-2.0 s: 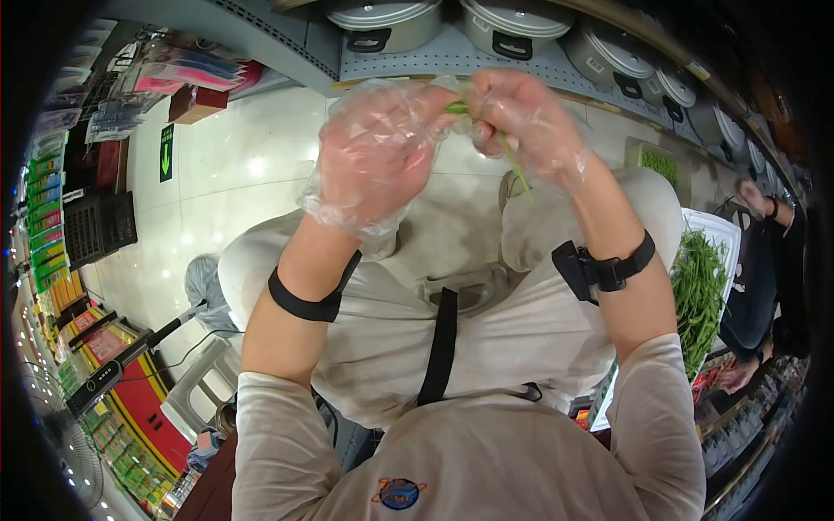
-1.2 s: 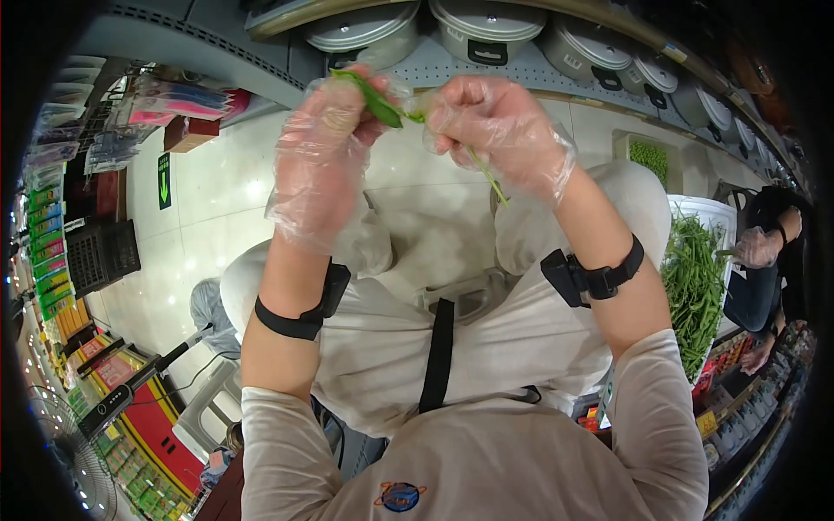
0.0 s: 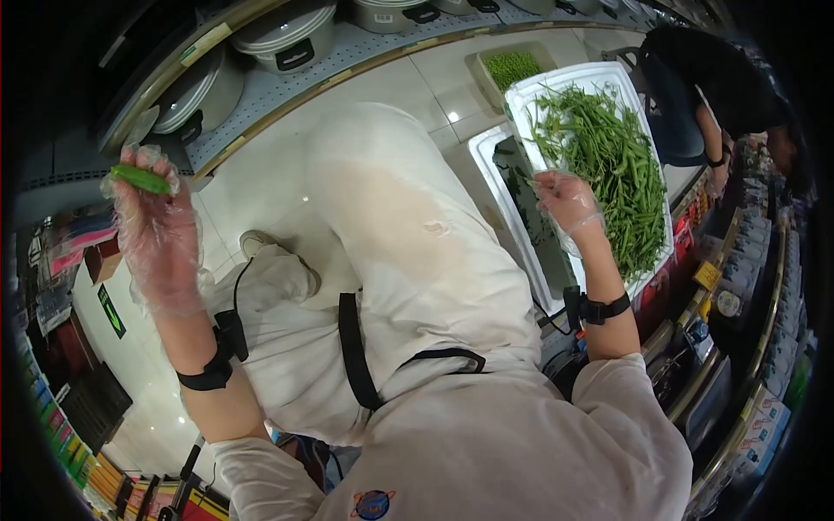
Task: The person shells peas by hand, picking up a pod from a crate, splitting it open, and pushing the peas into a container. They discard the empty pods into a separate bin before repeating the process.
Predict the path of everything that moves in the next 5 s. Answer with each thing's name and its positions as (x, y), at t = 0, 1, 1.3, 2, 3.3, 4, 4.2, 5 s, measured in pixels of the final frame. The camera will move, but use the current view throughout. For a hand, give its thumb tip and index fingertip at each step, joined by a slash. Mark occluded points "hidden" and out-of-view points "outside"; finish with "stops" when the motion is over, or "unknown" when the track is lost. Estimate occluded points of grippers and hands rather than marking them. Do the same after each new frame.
green pea pod: (141, 180) (228, 164) (197, 164) (193, 131) (208, 133) (201, 143) (197, 140) hidden
left hand: (113, 200)/(132, 154) (192, 160)/(227, 125) (188, 169)/(204, 133) (197, 142)/(205, 133) (192, 151)/(212, 136) (195, 160)/(214, 148) (197, 161)/(213, 159) (176, 174)/(212, 160)
right hand: (542, 188)/(539, 177) (378, 35)/(378, 29) (175, 142)/(191, 141) (189, 122)/(194, 117) (202, 111)/(204, 114) (210, 141)/(184, 128) (214, 146)/(185, 126) (199, 151)/(205, 137)

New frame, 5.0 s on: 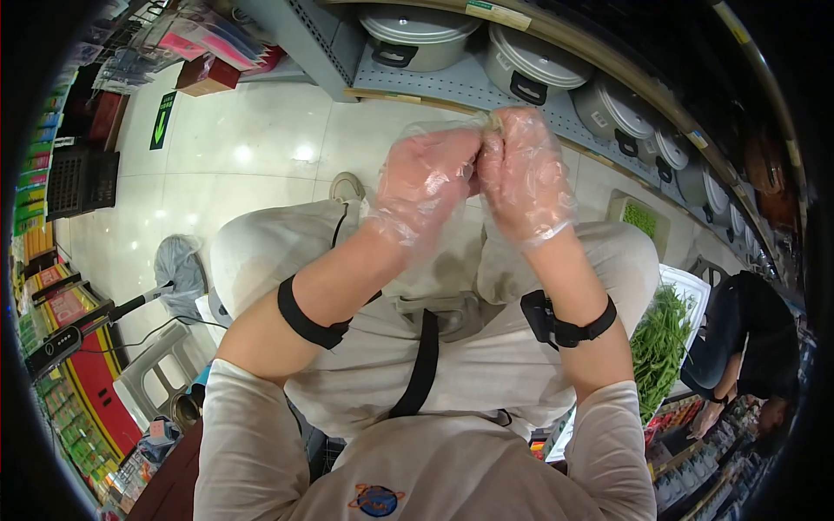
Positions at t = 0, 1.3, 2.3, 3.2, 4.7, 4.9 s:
handful of shelled peas: hidden hidden hidden (582, 141) (572, 152) (570, 155)
left hand: (476, 144)/(487, 153) (485, 142)/(502, 147) (467, 152)/(473, 153) (486, 113)/(498, 119) (476, 105)/(491, 110) (472, 104)/(493, 113)
right hand: (488, 134)/(495, 125) (473, 161)/(482, 157) (469, 155)/(481, 152) (593, 113)/(581, 130) (584, 112)/(561, 121) (582, 111)/(564, 122)

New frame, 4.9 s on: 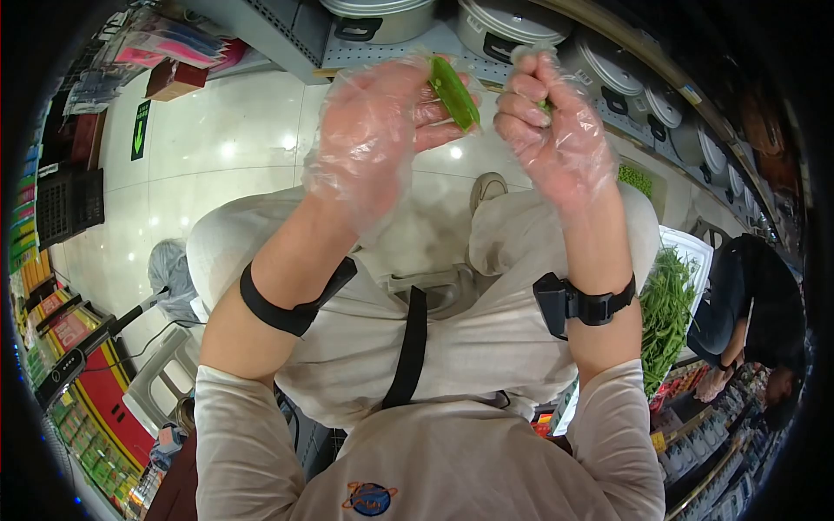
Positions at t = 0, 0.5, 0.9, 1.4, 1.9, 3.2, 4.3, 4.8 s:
green pea pod: (452, 94) (453, 82) (481, 76) (533, 82) (544, 87) (613, 128) (594, 329) hidden
handful of shelled peas: (545, 106) (529, 97) (580, 94) hidden hidden hidden hidden hidden
left hand: (419, 59)/(450, 68) (406, 55)/(444, 61) (449, 42)/(476, 55) (503, 38)/(528, 58) (537, 48)/(536, 64) (613, 106)/(604, 99) (638, 138)/(608, 115) (626, 141)/(603, 117)
right hand: (553, 57)/(533, 69) (572, 49)/(512, 47) (598, 57)/(568, 53) (694, 126)/(693, 125) (684, 171)/(684, 168) (627, 162)/(624, 155) (599, 339)/(602, 330) (600, 341)/(601, 332)

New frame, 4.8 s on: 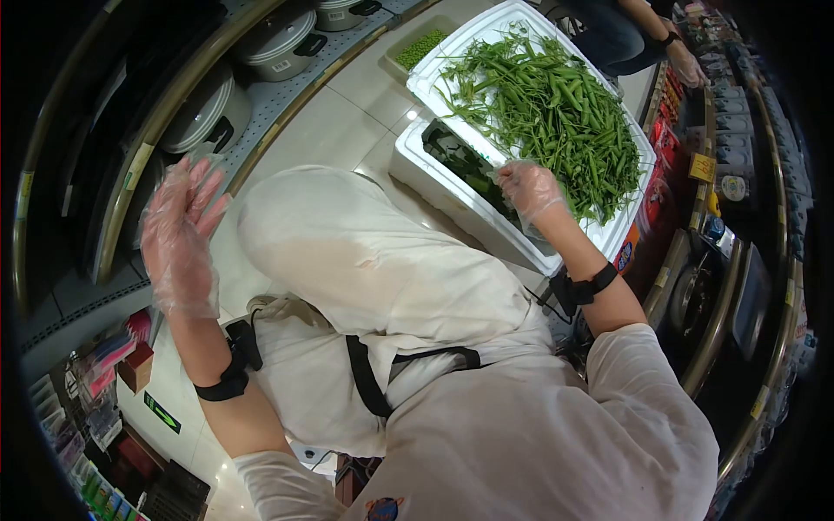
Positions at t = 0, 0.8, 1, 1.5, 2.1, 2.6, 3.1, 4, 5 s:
green pea pod: hidden hidden (517, 80) (520, 20) (135, 254) (169, 249) (162, 251) (147, 256) (106, 265)
thin green pea stem: hidden hidden hidden hidden hidden hidden (161, 211) (136, 228) (421, 109)
left hand: (177, 174)/(190, 160) (196, 157)/(211, 164) (201, 148)/(215, 156) (215, 135)/(221, 134) (154, 260)/(139, 252) (178, 258)/(169, 249) (171, 234)/(167, 218) (155, 265)/(145, 260) (92, 299)/(91, 270)
right hand: (507, 179)/(501, 172) (503, 88)/(518, 86) (517, 82)/(528, 82) (525, 23)/(524, 16) (151, 237)/(161, 231) (185, 238)/(190, 233) (181, 219)/(189, 212) (148, 247)/(160, 243) (424, 107)/(424, 102)

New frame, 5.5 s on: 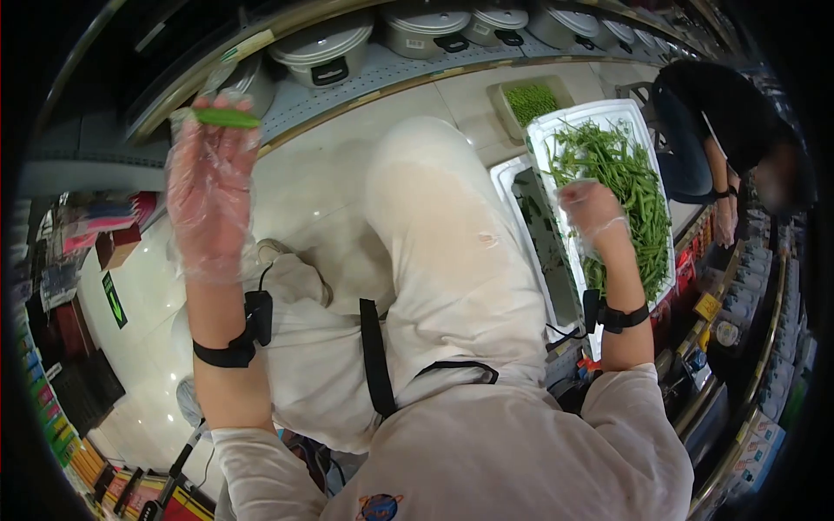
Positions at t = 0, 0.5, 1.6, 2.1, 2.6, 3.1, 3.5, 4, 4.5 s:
green pea pod: (227, 119) (255, 140) (278, 130) (262, 144) (272, 149) (264, 131) (262, 132) (260, 134) (254, 135)
left hand: (180, 133)/(206, 101) (215, 136)/(246, 104) (273, 130)/(265, 105) (251, 142)/(251, 121) (253, 142)/(253, 125) (267, 144)/(255, 120) (254, 144)/(247, 118) (254, 145)/(248, 124) (262, 147)/(251, 130)
right hand: (565, 199)/(563, 189) (284, 87)/(310, 75) (265, 105)/(278, 130) (250, 113)/(272, 134) (256, 126)/(268, 135) (266, 126)/(264, 136) (265, 112)/(260, 125) (263, 119)/(255, 96) (271, 141)/(250, 120)

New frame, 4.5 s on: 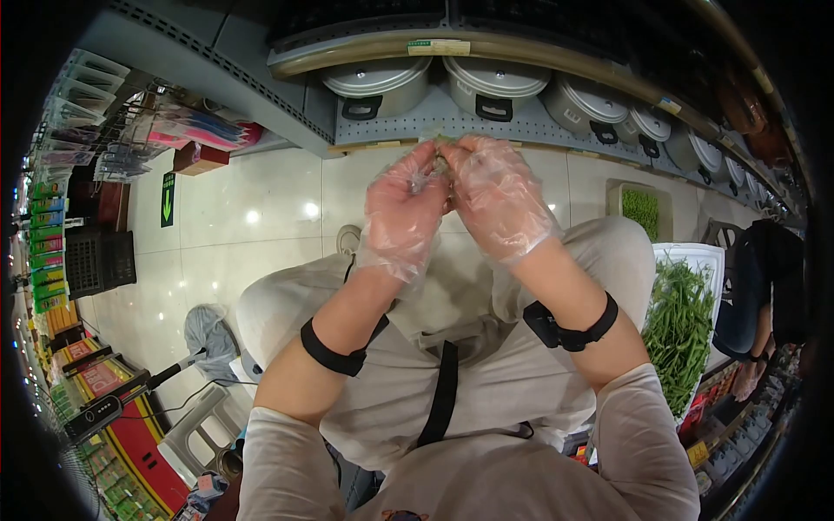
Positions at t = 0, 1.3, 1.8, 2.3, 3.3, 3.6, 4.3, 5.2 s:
green pea pod: (442, 159) hidden hidden hidden (472, 190) (464, 192) hidden (480, 167)
left hand: (445, 177)/(431, 146) (421, 166)/(433, 172) (420, 162)/(439, 165) (440, 166)/(462, 176) (444, 149)/(471, 163) (448, 148)/(470, 166) (432, 175)/(444, 167) (459, 151)/(476, 154)
right hand: (460, 179)/(449, 145) (436, 187)/(442, 173) (440, 186)/(443, 173) (458, 209)/(460, 206) (468, 167)/(475, 176) (462, 180)/(470, 190) (437, 199)/(441, 185) (514, 133)/(490, 160)

